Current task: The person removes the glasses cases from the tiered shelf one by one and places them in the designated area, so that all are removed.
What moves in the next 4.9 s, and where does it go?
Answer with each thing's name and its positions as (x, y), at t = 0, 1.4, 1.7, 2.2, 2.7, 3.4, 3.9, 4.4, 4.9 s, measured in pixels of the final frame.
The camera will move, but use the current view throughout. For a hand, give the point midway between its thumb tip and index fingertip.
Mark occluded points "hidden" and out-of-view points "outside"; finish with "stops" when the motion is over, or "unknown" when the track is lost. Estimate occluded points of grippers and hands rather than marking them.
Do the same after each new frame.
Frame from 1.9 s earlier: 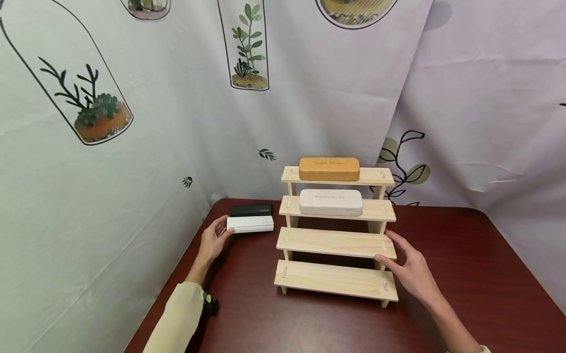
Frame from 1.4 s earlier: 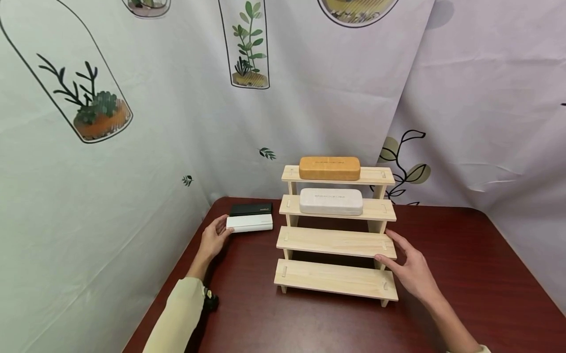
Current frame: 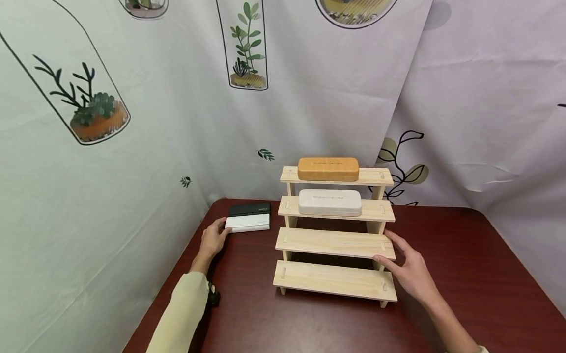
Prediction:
left hand: (221, 224) (221, 222) (220, 222) (215, 221) (213, 211) (221, 197) (236, 190) (253, 189) (269, 192)
right hand: (379, 246) (379, 246) (379, 246) (379, 245) (381, 245) (383, 244) (386, 237) (389, 229) (388, 221)

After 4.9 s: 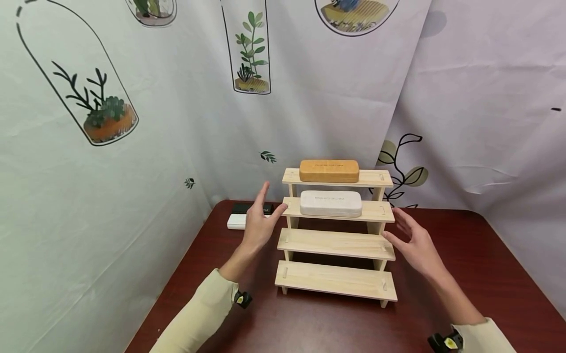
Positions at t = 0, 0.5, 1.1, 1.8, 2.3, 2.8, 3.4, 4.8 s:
left hand: (272, 193) (285, 197) (294, 201) (302, 202) stops

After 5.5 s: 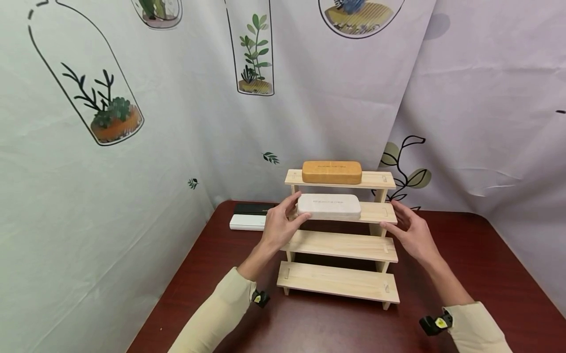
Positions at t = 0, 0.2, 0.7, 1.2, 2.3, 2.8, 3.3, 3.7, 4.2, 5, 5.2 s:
white glasses case: (329, 206) (327, 207) (325, 208) (325, 208) (321, 207) (312, 208) (299, 206) (286, 206) (267, 208) (251, 214) (249, 217)
left hand: (302, 204) (300, 205) (298, 206) (299, 205) (295, 207) (285, 207) (272, 206) (259, 208) (241, 210) (224, 217) (222, 221)

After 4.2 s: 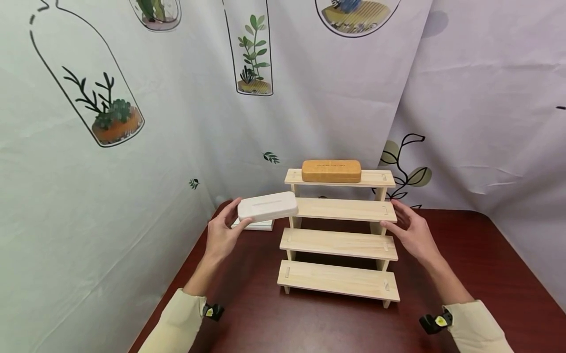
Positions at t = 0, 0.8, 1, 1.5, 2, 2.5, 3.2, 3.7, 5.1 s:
white glasses case: (267, 207) (251, 213) (249, 216) (247, 223) (247, 230) (247, 234) stops
left hand: (241, 210) (224, 216) (222, 220) (221, 226) (222, 232) (223, 237) stops

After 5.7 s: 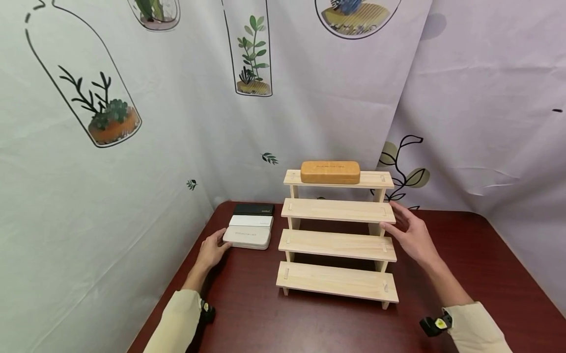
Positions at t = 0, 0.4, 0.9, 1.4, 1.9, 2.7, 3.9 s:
left hand: (221, 238) (223, 238) (224, 238) (220, 237) (215, 233) (220, 222) (247, 200)
right hand: (386, 213) (386, 213) (385, 213) (385, 213) (385, 214) (387, 210) (390, 197)

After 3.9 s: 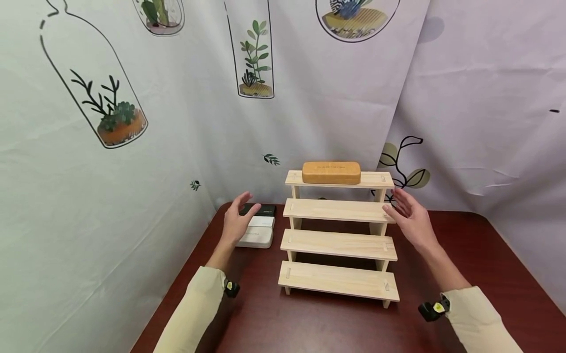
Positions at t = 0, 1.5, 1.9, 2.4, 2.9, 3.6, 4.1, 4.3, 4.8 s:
left hand: (249, 199) (292, 174) (301, 168) (308, 168) (308, 169) (308, 170) (306, 170) stops
right hand: (390, 196) (386, 181) stops

